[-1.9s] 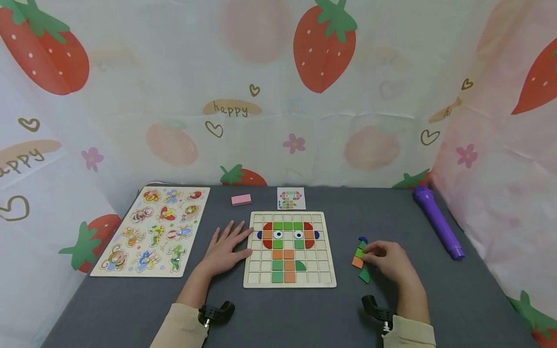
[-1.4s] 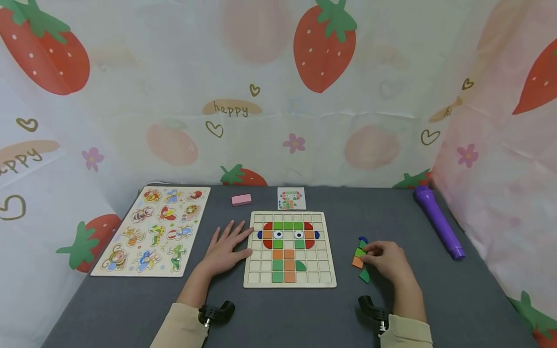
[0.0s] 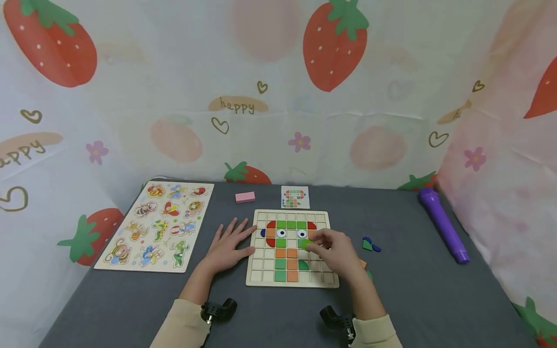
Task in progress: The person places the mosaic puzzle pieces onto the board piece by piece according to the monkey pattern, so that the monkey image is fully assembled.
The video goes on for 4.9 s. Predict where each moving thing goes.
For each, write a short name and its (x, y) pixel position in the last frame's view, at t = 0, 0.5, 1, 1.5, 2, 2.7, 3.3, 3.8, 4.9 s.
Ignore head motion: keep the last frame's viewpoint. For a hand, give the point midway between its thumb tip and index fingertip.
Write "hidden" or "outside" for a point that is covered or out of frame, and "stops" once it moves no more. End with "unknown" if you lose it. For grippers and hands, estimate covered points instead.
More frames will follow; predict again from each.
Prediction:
light green square tile: (305, 245) (271, 258) (269, 263) stops
green quarter-circle tile: (366, 246) (366, 246) (366, 246) (366, 246) (366, 246) (365, 245) (365, 244) (364, 243) (303, 234)
right hand: (303, 240) (270, 251) (266, 255) (270, 250) (302, 234) (350, 233) (357, 240) (356, 243) (301, 231)

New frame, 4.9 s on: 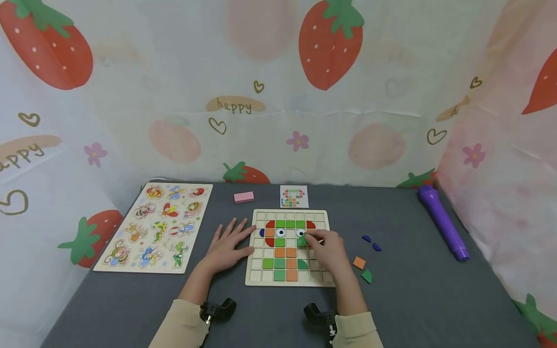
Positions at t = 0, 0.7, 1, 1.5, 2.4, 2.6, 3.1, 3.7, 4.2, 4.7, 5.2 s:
green quarter-circle tile: (302, 233) (268, 250) stops
orange square tile: (359, 263) (359, 263) (359, 263) (359, 263) (359, 263) (359, 263) (359, 263) (359, 262) (359, 251) (339, 239) (297, 253)
right hand: (300, 231) (266, 242) (266, 243) (267, 245) (265, 247) (268, 246) (304, 235) (349, 257) (351, 249) (332, 234) (296, 246)

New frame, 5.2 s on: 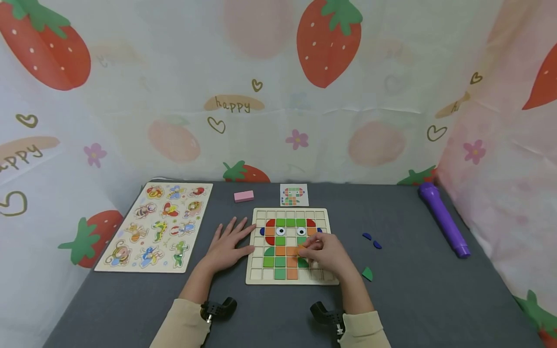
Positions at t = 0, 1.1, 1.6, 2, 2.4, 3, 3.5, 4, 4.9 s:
orange square tile: (298, 251) (267, 272) stops
green quarter-circle tile: (368, 274) (368, 274) (368, 274) (368, 274) (368, 273) (368, 272) (360, 268) (334, 252) (280, 248)
right hand: (296, 245) (267, 262) (267, 263) (293, 251) (330, 247) (359, 264) (351, 263) (327, 243) (279, 244)

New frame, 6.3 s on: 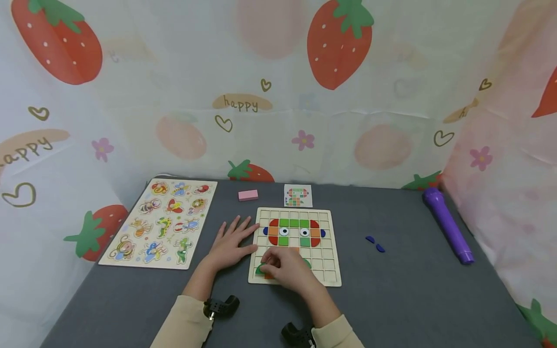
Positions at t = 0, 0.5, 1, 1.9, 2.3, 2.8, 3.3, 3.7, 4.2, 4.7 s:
blue semicircle tile: (380, 248) (380, 248) (380, 248) (380, 248) (380, 248) (380, 248) (380, 247) (379, 247) (377, 246) (358, 240)
right hand: (258, 260) (257, 260) (254, 257) (255, 266) (255, 264) (298, 237) (347, 232) (367, 238) (368, 242) (363, 229)

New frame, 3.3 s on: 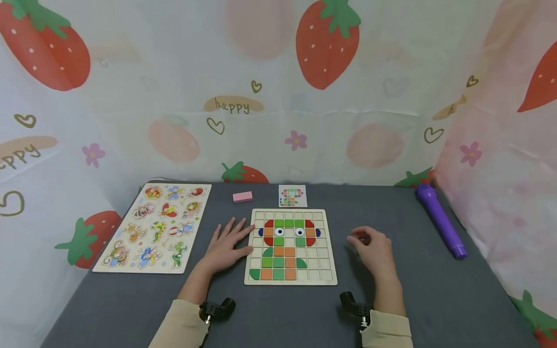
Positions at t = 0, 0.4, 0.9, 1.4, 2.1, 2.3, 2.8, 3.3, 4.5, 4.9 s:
blue semicircle tile: (374, 245) (374, 244) (372, 244) (353, 239) (326, 231) (319, 231) (279, 249) (255, 263) stops
right hand: (342, 231) (362, 236) (363, 240) (357, 227) (319, 227) (309, 229) (277, 240) (253, 252) (308, 223) (344, 223)

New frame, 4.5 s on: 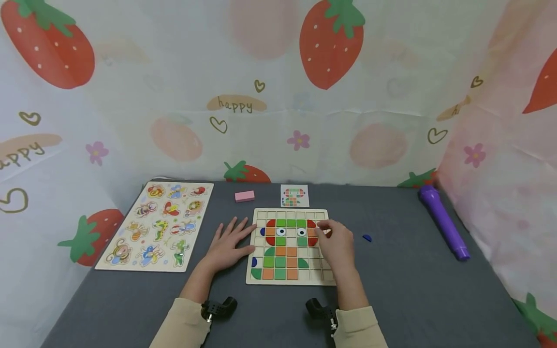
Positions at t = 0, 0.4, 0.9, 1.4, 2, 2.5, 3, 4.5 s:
blue semicircle tile: (367, 238) (367, 237) (367, 237) (367, 236) (361, 236) (357, 236) (331, 224) (256, 252)
right hand: (310, 223) (346, 224) (359, 228) (358, 232) (353, 233) (350, 230) (324, 220) (254, 242)

